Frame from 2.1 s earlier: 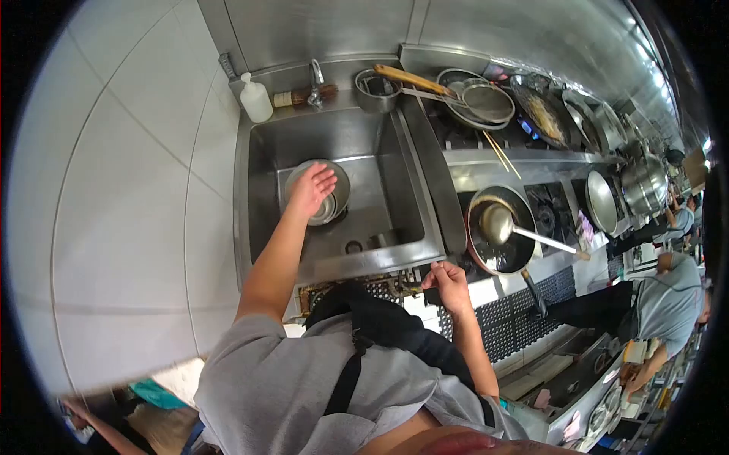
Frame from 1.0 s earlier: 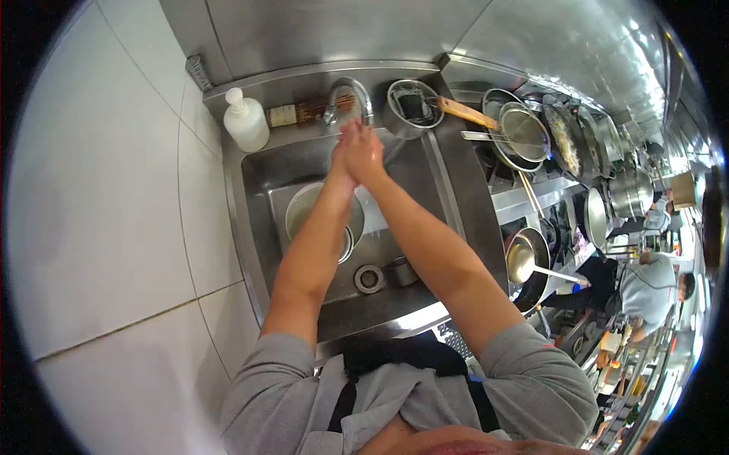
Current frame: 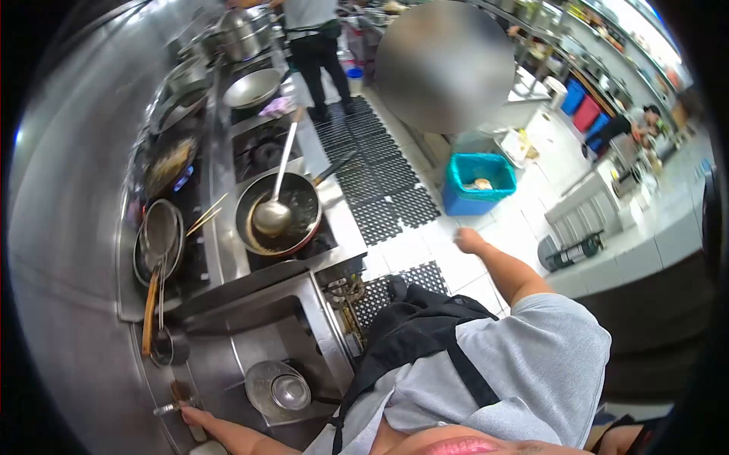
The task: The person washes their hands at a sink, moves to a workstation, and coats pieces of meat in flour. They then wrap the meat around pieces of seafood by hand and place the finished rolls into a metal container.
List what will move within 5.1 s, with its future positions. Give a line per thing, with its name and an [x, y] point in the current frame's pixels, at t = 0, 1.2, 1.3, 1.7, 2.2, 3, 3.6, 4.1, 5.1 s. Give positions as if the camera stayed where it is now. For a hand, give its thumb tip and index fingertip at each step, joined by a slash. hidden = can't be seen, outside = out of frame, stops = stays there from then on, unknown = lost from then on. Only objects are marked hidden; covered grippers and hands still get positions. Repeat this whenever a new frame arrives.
left hand: [180, 399]/[181, 401] [441, 278]/[437, 279] [445, 266]/[442, 268] [491, 193]/[486, 195] [550, 163]/[544, 162] [539, 145]/[533, 149] [565, 106]/[563, 107] [547, 72]/[546, 73] [513, 53]/[512, 54]
right hand: [453, 240]/[457, 239] [545, 349]/[542, 352] [549, 349]/[546, 353] [573, 304]/[572, 306] [574, 283]/[575, 284] [593, 144]/[591, 146] [590, 131]/[590, 132] [556, 78]/[555, 79] [494, 43]/[492, 42]

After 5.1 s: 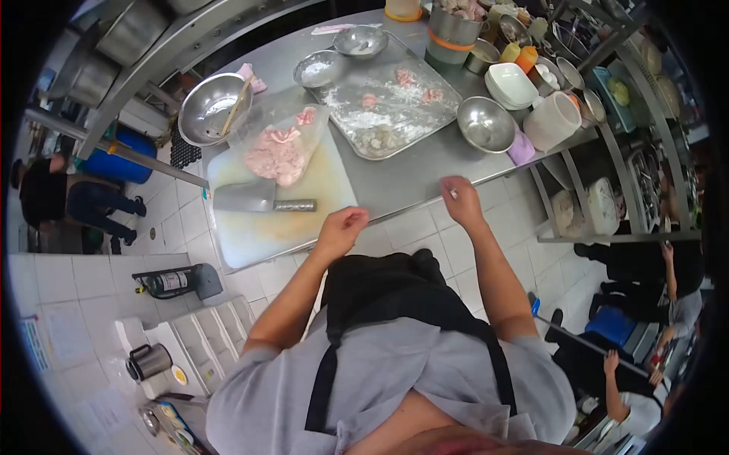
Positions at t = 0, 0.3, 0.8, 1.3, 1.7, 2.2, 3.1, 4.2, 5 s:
long pink meat strip: hidden hidden hidden hidden hidden hidden hidden [287, 125] [327, 78]
left hand: [368, 221]/[368, 217] [365, 248]/[365, 243] [375, 241]/[374, 238] [372, 168]/[373, 167] [369, 169]/[370, 167] [362, 184]/[362, 183] [348, 178]/[348, 176] [279, 122]/[277, 120] [322, 70]/[328, 82]
right hand: [444, 188]/[444, 178] [425, 144]/[424, 134] [419, 159]/[414, 150] [420, 162]/[414, 150] [394, 118]/[382, 106] [380, 112]/[374, 109] [377, 114]/[364, 109] [435, 146]/[431, 136] [395, 103]/[388, 85]

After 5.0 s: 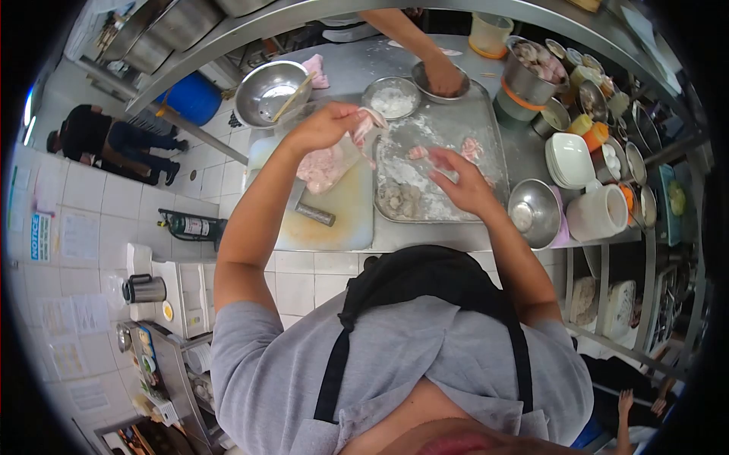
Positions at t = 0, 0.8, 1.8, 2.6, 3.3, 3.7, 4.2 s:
long pink meat strip: [368, 125] [463, 159] [456, 174] stops
left hand: [364, 115]/[369, 127] [450, 170]/[454, 170] [431, 165]/[455, 158] [438, 146]/[450, 135] [443, 142]/[456, 129] [445, 150]/[460, 123] [377, 230]/[381, 196]
right hand: [429, 175]/[430, 151] [483, 164]/[482, 160] [467, 209]/[466, 205] [464, 229]/[464, 224] [473, 234]/[469, 218] [477, 236]/[472, 219] [472, 230]/[463, 218]

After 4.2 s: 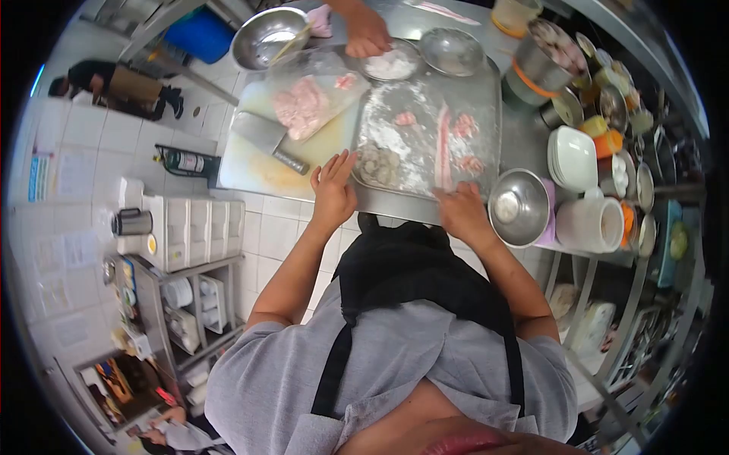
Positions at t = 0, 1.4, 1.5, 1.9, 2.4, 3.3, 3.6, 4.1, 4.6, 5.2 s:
small pink clump of seafood filling: [406, 118] [444, 161] [443, 173] [446, 187] [445, 180] hidden hidden hidden hidden [442, 174]
left hand: [343, 188]/[352, 154] [378, 182]/[385, 167] [394, 181]/[403, 167] [435, 191]/[448, 175] [438, 186]/[450, 174] [434, 181]/[449, 180] [434, 182]/[448, 177] [439, 185]/[445, 156] [438, 183]/[438, 169] [320, 144]/[307, 128]
right hand: [445, 207]/[439, 192] [445, 175]/[445, 154] [447, 181]/[447, 164] [452, 199]/[452, 181] [449, 197]/[448, 196] [444, 194]/[445, 190] [449, 192]/[448, 184] [446, 170]/[444, 163] [448, 180]/[445, 170] [402, 84]/[402, 76]

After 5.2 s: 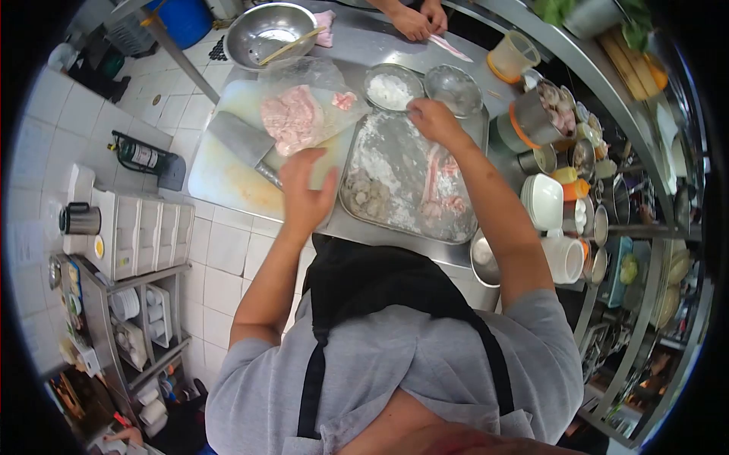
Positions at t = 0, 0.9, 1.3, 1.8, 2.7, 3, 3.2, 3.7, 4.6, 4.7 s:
long pink meat strip: [432, 184] [432, 184] [432, 184] [431, 181] [432, 176] [430, 184] [429, 186] [436, 179] [434, 169] [435, 168]
left hand: [332, 170]/[323, 151] [344, 181]/[340, 170] [418, 213]/[423, 199] [422, 219]/[432, 203] [428, 215]/[436, 202] [430, 207]/[430, 191] [427, 204]/[427, 189] [432, 198]/[440, 184] [434, 181]/[440, 168] [434, 177]/[439, 165]
right hand: [411, 117]/[411, 108] [446, 186]/[440, 175] [451, 209]/[447, 197] [434, 212]/[434, 202] [439, 194]/[436, 182] [439, 214]/[438, 194] [435, 207]/[435, 190] [438, 195]/[438, 182] [443, 177]/[442, 166] [446, 178]/[447, 163]

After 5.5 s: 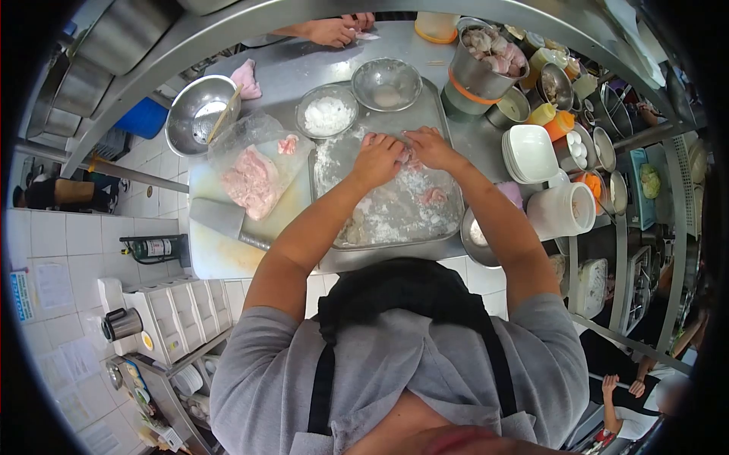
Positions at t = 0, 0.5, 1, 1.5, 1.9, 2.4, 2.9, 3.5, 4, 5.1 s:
long pink meat strip: [406, 155] [406, 155] [399, 191] [383, 203] [387, 198] [388, 207] [392, 212] [396, 216] [395, 214] [393, 203]
left hand: [398, 164]/[400, 148] [401, 149]/[412, 147] [386, 160]/[407, 166] [365, 163]/[392, 178] [375, 162]/[394, 177] [384, 178]/[408, 185] [391, 180]/[404, 193] [388, 178]/[405, 194] [390, 183]/[407, 201] [380, 168]/[400, 188]
right hand: [410, 147]/[403, 139] [425, 174]/[426, 158] [404, 206]/[406, 182] [400, 223]/[400, 198] [396, 214]/[395, 194] [395, 223]/[392, 202] [397, 221]/[396, 205] [402, 206]/[407, 191] [584, 197]/[591, 188] [575, 192]/[572, 186]

